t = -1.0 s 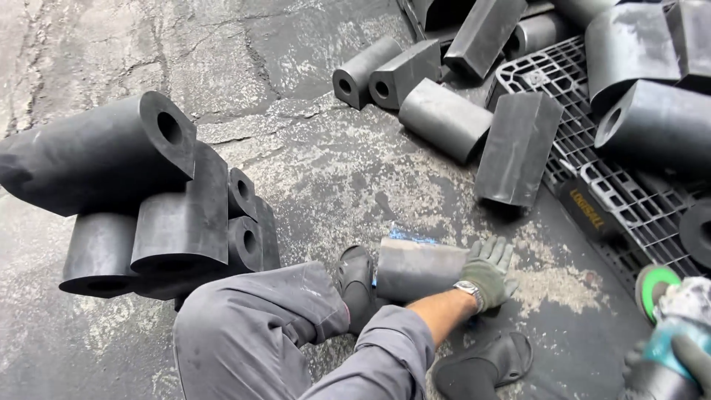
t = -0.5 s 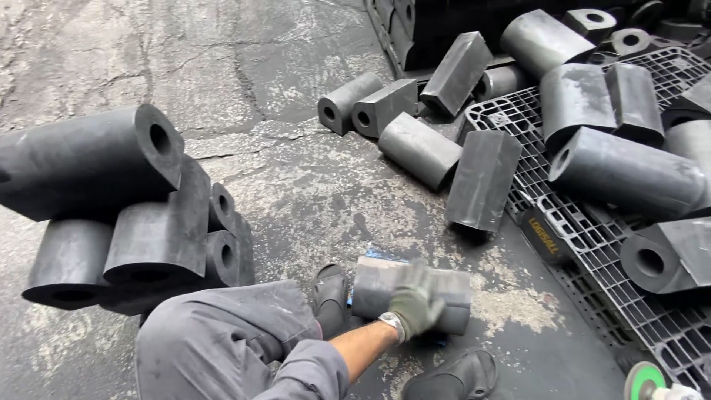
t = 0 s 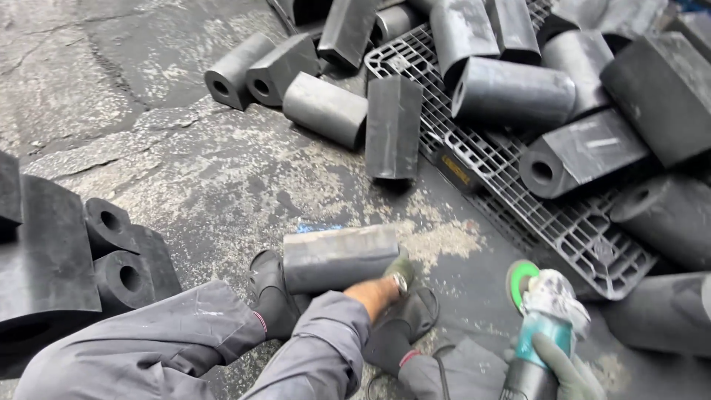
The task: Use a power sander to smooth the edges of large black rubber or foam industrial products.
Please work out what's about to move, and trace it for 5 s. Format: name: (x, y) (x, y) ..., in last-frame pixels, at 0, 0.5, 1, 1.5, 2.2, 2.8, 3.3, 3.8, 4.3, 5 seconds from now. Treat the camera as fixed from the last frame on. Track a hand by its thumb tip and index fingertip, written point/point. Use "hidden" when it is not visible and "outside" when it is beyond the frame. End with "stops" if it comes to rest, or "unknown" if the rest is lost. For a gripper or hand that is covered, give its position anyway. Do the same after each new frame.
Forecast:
black rubber block with a bore hole: (340, 259) (326, 223) (283, 216) (362, 200) (365, 219) (376, 219) stops
teal power sander with green disc: (544, 331) (562, 334) (548, 329) (538, 323) (523, 319) (507, 323) (450, 301) (391, 283) stops
left hand: (402, 287)/(406, 276) (365, 238)/(361, 228) (310, 209)/(278, 195) (374, 221)/(346, 205) (351, 260)/(356, 230) (353, 256)/(369, 224) (421, 324)/(420, 302) (388, 310)/(410, 317) stops
right hand: (542, 340)/(531, 332) (563, 328)/(552, 318) (547, 314)/(537, 310) (531, 313)/(523, 310) (517, 307)/(510, 304) (499, 313)/(496, 314) (441, 290)/(438, 283) (377, 296)/(384, 284) (376, 284)/(389, 276) (372, 287)/(388, 280)

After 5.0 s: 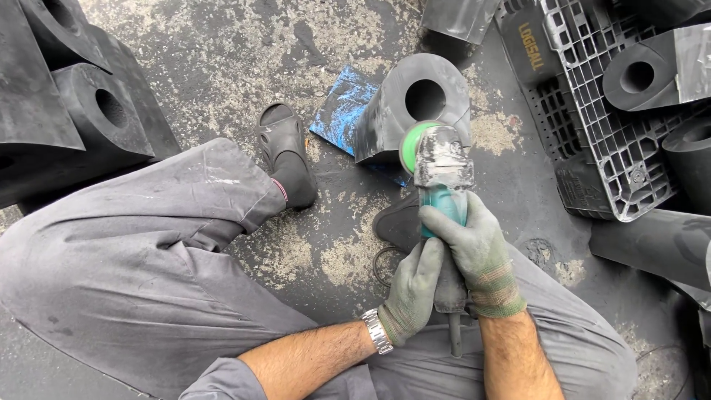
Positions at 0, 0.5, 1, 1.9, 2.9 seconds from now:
teal power sander with green disc: (443, 207) (456, 211) (473, 211) (492, 213) (518, 230)
left hand: (435, 240)/(451, 247) (440, 243)/(454, 253) (457, 241)/(469, 250) (474, 240)/(481, 253) (413, 105)/(405, 55)
right hand: (429, 212)/(441, 204) (438, 213)/(448, 206) (459, 209)/(468, 205) (481, 209)/(482, 203) (519, 233)/(501, 212)

